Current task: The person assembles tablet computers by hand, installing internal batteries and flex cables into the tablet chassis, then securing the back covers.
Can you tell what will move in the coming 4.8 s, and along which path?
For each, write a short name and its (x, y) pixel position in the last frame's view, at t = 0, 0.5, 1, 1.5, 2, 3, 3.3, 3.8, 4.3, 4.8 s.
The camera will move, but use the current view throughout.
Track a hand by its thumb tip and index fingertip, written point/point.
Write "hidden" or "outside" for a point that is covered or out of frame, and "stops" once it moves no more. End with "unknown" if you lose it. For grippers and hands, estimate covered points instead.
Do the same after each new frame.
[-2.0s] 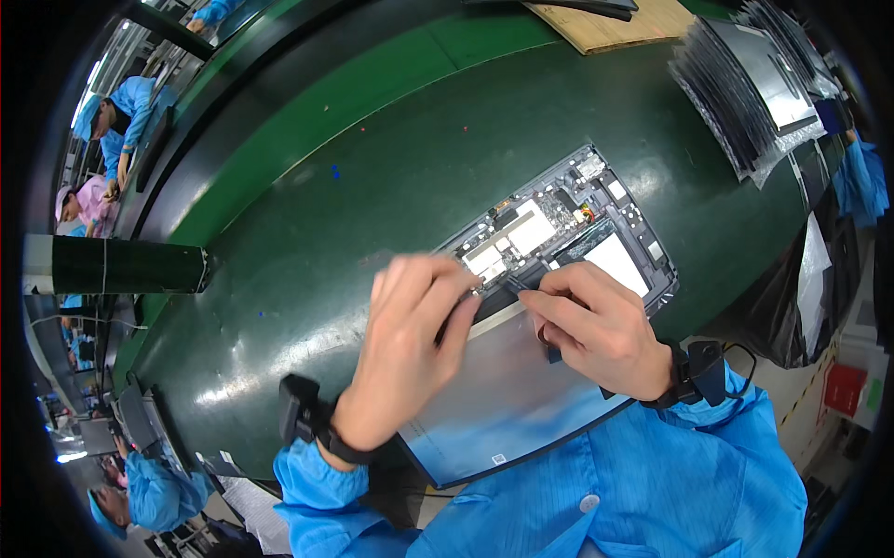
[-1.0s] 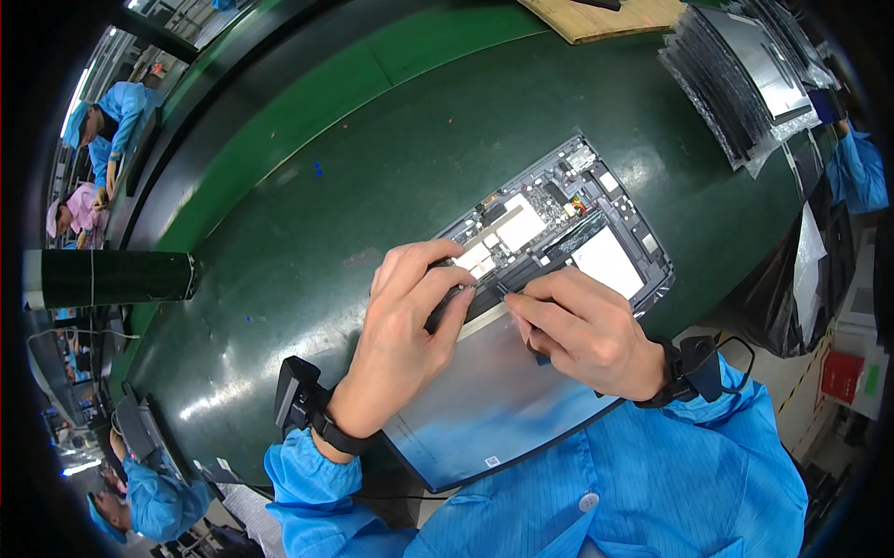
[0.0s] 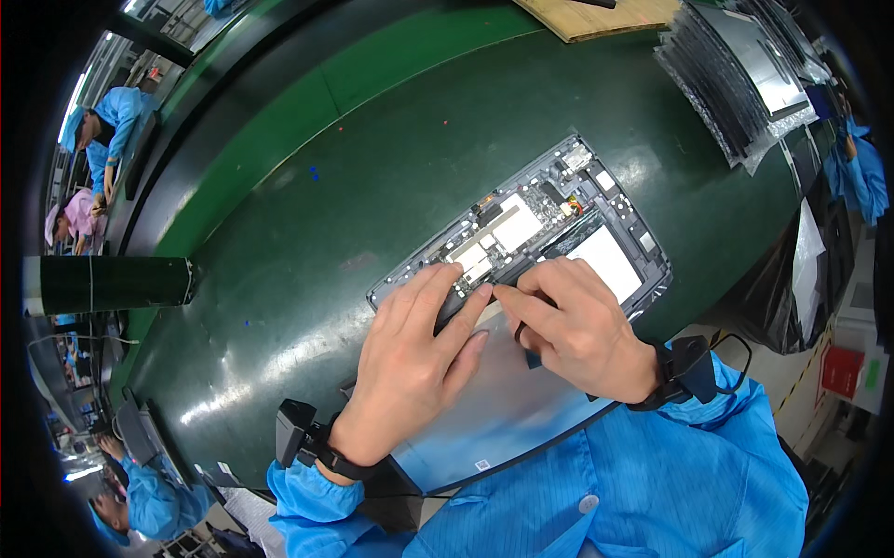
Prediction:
open tablet chassis: (528, 258) (529, 255) (530, 258) (538, 264) (315, 60) (255, 83) stops
silver display panel with flex cable: (489, 388) (486, 384) (488, 390) (490, 373) (260, 150) (204, 151) stops
open tablet chassis: outside outside outside outside outside outside (524, 219) (542, 333) (552, 311) (547, 310)
left hand: (472, 338)/(486, 290) (460, 323)/(479, 271) (459, 329)/(482, 290) (527, 448)/(533, 383) (265, 216)/(286, 148) (355, 4)/(355, 2) (386, 149)/(386, 126) (469, 268)/(470, 216) (399, 276)/(430, 267) (534, 308)/(572, 265)
right hand: (528, 326)/(508, 292) (524, 330)/(506, 294) (523, 330)/(504, 296) (645, 241)/(655, 233) (388, 60)/(400, 53) (546, 7)/outside (609, 280)/(574, 285) (605, 398)/(573, 413) (579, 280)/(579, 268) (607, 263)/(608, 255)

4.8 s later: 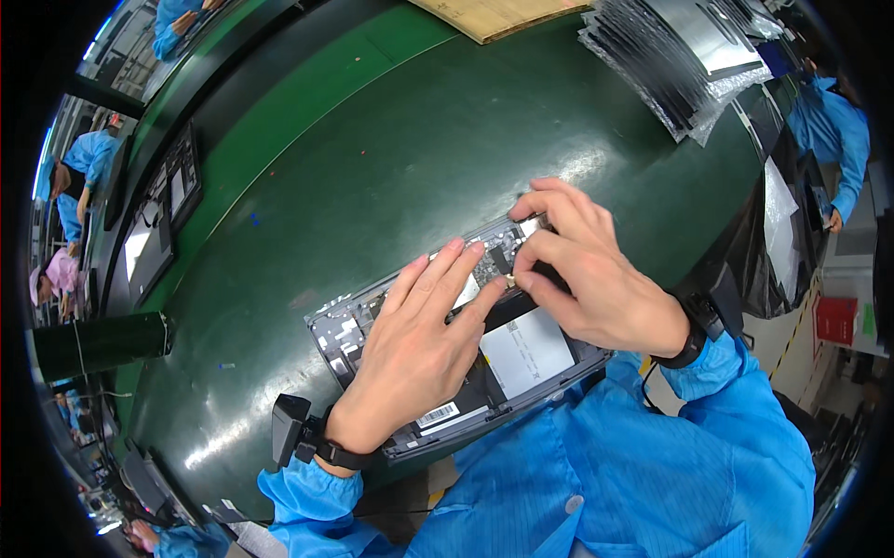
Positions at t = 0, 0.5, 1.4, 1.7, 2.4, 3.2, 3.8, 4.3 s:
open tablet chassis: (464, 339) (471, 332) (487, 342) stops
silver display panel with flex cable: (701, 28) (701, 28) (701, 28) (650, 25) (604, 28) (489, 195) (475, 363) (451, 389)
bubble wrap sheet: hidden hidden (761, 82) (761, 82) (739, 31) (769, 193) (778, 253) (778, 253)
left hand: (467, 329)/(498, 282) (467, 320)/(508, 276) (594, 121)/(605, 94) (631, 12)/(636, 27) (522, 17)/(528, 25) (337, 253)/(355, 225) (363, 409)/(347, 376) (346, 422)/(319, 390)
right hand: (535, 275)/(535, 267) (535, 269)/(525, 246) (771, 48)/(779, 42) (722, 44)/(719, 30) (724, 42)/(723, 37) (726, 184)/(729, 171) (612, 356)/(588, 354) (591, 349)/(568, 354)

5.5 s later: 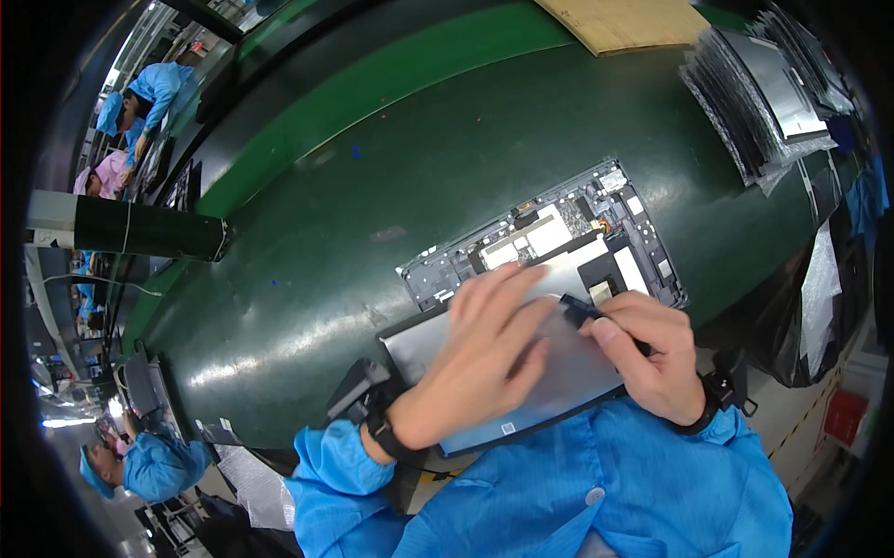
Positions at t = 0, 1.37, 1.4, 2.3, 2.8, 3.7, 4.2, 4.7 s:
left hand: (546, 357)/(564, 319) (483, 349)/(489, 283) (484, 350)/(493, 286) (484, 349)/(500, 298) (484, 348)/(502, 298) (481, 323)/(502, 285) (481, 316)/(515, 282) (532, 454)/(533, 381)
right hand: (601, 330)/(599, 322) (559, 332)/(549, 309) (558, 331)/(548, 307) (547, 321)/(538, 296) (543, 320)/(534, 292) (543, 314)/(531, 285) (543, 317)/(529, 296) (661, 287)/(672, 273)

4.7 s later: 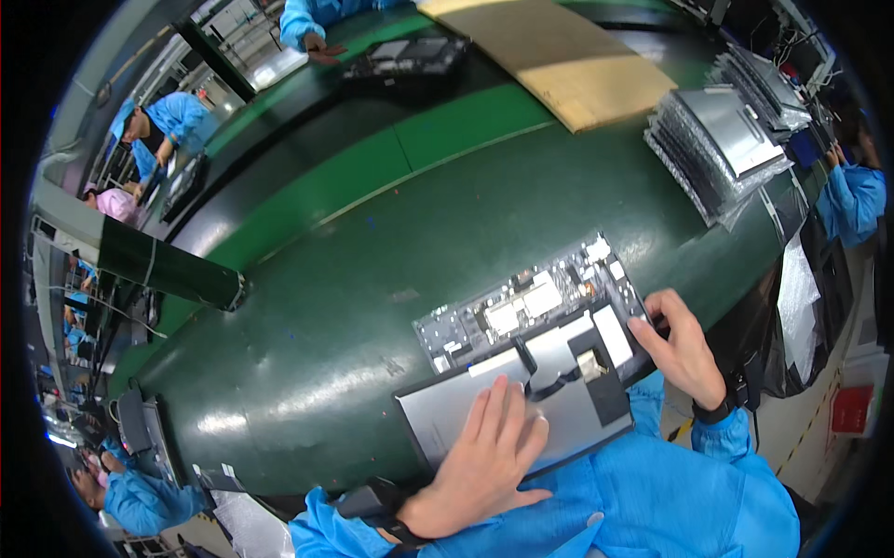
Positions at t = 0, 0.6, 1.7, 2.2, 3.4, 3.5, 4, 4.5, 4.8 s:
open tablet chassis: (538, 321) (317, 156) (324, 170) stops
silver display panel with flex cable: (514, 398) (281, 221) (299, 208) (299, 208) (299, 208) (299, 208) (299, 208) hidden hidden
open tablet chassis: (408, 59) (408, 59) (413, 71) (544, 315) (556, 322) (555, 323) (549, 321) (565, 313) (581, 323)
left hand: (541, 487)/(537, 420) (320, 257)/(316, 216) (376, 88)/(381, 96) (481, 260)/(490, 251) (540, 313)/(580, 289) (542, 312)/(582, 289) (541, 305)/(587, 289) (536, 303)/(578, 284) (632, 207)/(638, 195)
right hand: (641, 329)/(650, 316) (387, 161)/(396, 143) (493, 101)/(498, 89) (632, 327)/(622, 295) (598, 288)/(593, 253) (598, 287)/(588, 243) (598, 291)/(586, 245) (595, 289)/(586, 235) (791, 153)/(798, 140)

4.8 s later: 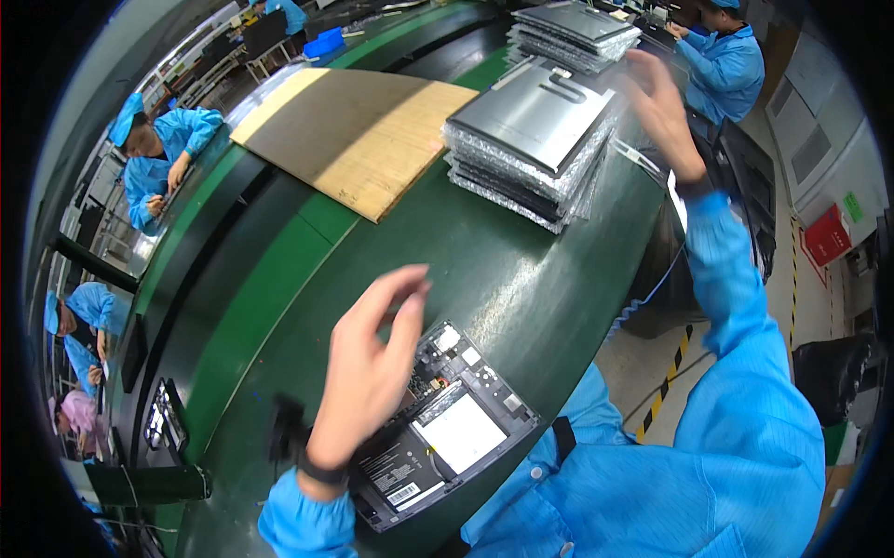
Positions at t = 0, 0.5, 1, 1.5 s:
silver display panel with flex cable: (535, 112) (488, 132) (349, 235) (360, 334)
bubble wrap sheet: (538, 174) (514, 186) (503, 111) (690, 195)
left hand: (417, 302)/(427, 276) (449, 151)/(453, 162) (278, 299)/(281, 288) (280, 402)/(278, 381)
right hand: (613, 86)/(618, 64) (569, 119)/(575, 93) (582, 126)/(573, 103) (675, 186)/(683, 172)

